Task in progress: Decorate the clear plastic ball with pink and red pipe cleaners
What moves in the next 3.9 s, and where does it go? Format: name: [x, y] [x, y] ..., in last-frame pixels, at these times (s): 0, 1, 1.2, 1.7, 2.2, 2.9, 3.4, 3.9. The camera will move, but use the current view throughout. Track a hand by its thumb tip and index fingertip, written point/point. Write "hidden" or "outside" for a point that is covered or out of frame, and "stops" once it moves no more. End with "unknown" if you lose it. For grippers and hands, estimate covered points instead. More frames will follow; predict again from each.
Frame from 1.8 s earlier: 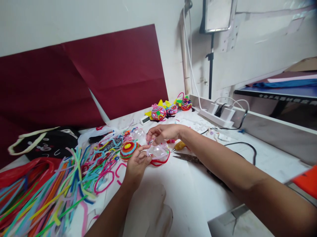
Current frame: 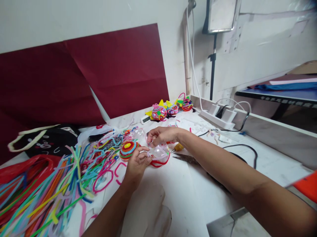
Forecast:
clear plastic ball with red and pink pipe cleaners: [158, 154] [157, 148] [157, 145] [152, 143] [148, 144] [148, 144] [143, 142] [144, 143]
left hand: [153, 157]/[148, 151] [151, 151]/[144, 144] [151, 149]/[144, 142] [146, 149]/[139, 143] [139, 151]/[133, 144] [138, 152]/[132, 144] [135, 152]/[128, 144] [136, 152]/[129, 143]
right hand: [152, 149]/[150, 143] [147, 140]/[148, 138] [147, 134]/[148, 135] [144, 131]/[148, 132] [188, 154]/[185, 153] [202, 162]/[195, 159] [194, 156]/[187, 153] [170, 166]/[172, 170]

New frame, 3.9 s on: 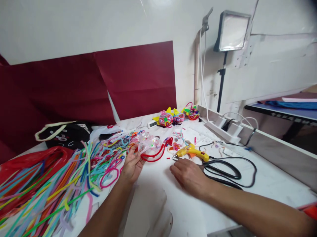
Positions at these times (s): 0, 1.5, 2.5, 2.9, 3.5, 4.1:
clear plastic ball with red and pink pipe cleaners: [151, 147] [152, 149] [156, 151] [159, 154] stops
left hand: [143, 154]/[138, 145] [145, 153]/[138, 148] [149, 154]/[144, 148] [153, 155]/[149, 149] [158, 158]/[153, 151] [159, 158]/[155, 151]
right hand: [173, 172]/[174, 176] [174, 182]/[175, 186] [175, 178]/[175, 184] [174, 174]/[164, 169] [171, 175]/[161, 167] [172, 177]/[160, 168]

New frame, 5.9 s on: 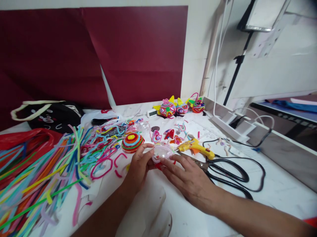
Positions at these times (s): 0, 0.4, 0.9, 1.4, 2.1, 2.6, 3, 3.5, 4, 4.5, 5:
clear plastic ball with red and pink pipe cleaners: [162, 153] [162, 154] [162, 154] [157, 149] [152, 143] [152, 143] [151, 142] [149, 142] [148, 144] [150, 146] [151, 147]
yellow hot glue gun: [195, 145] [195, 145] [195, 145] [195, 145] [195, 145] [195, 146] [193, 138] [188, 131] [165, 179] [162, 179] [158, 180]
left hand: [155, 150]/[153, 147] [155, 150]/[153, 147] [157, 151]/[157, 153] [145, 146]/[147, 144] [139, 144]/[140, 140] [140, 145]/[143, 140] [139, 144]/[140, 139] [138, 144]/[140, 140] [140, 144]/[138, 146] [142, 146]/[141, 145] [142, 147]/[142, 147]
right hand: [173, 178]/[161, 169] [172, 179]/[162, 170] [173, 179]/[162, 170] [185, 165]/[175, 156] [224, 167]/[215, 159] [200, 152]/[203, 152] [202, 144]/[201, 143] [196, 145]/[198, 143] [176, 176]/[176, 170] [172, 175]/[167, 166] [166, 177]/[165, 167]

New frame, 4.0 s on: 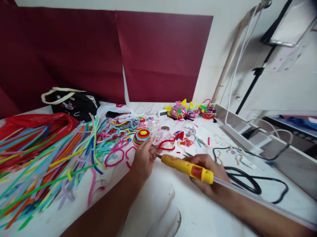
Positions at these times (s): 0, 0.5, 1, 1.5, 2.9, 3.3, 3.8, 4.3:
yellow hot glue gun: [189, 169] [184, 169] [180, 170] [179, 170] [182, 169] [184, 168] [186, 167] [187, 167]
right hand: [191, 173]/[192, 167] [186, 171]/[182, 162] [180, 173]/[179, 163] [183, 170]/[180, 163] [190, 169]/[182, 164] [190, 168]/[183, 165] stops

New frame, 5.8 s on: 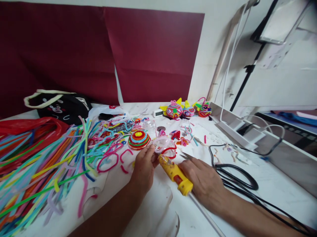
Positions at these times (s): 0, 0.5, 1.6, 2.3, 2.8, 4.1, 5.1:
yellow hot glue gun: [176, 175] [177, 175] [183, 173] [192, 152] [203, 138] [195, 153] [206, 156]
right hand: [185, 171]/[179, 168] [187, 172]/[180, 168] [190, 170]/[185, 166] [188, 163]/[186, 160] [200, 147]/[206, 150] [187, 148]/[186, 145] [159, 149]/[166, 139]

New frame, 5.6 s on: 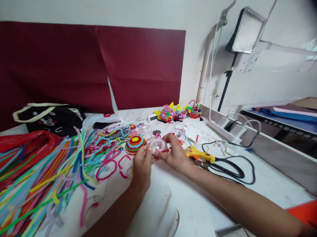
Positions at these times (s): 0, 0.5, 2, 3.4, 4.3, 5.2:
left hand: [154, 146]/[152, 145] [155, 146]/[152, 145] [157, 147]/[155, 145] [161, 150]/[158, 141] stops

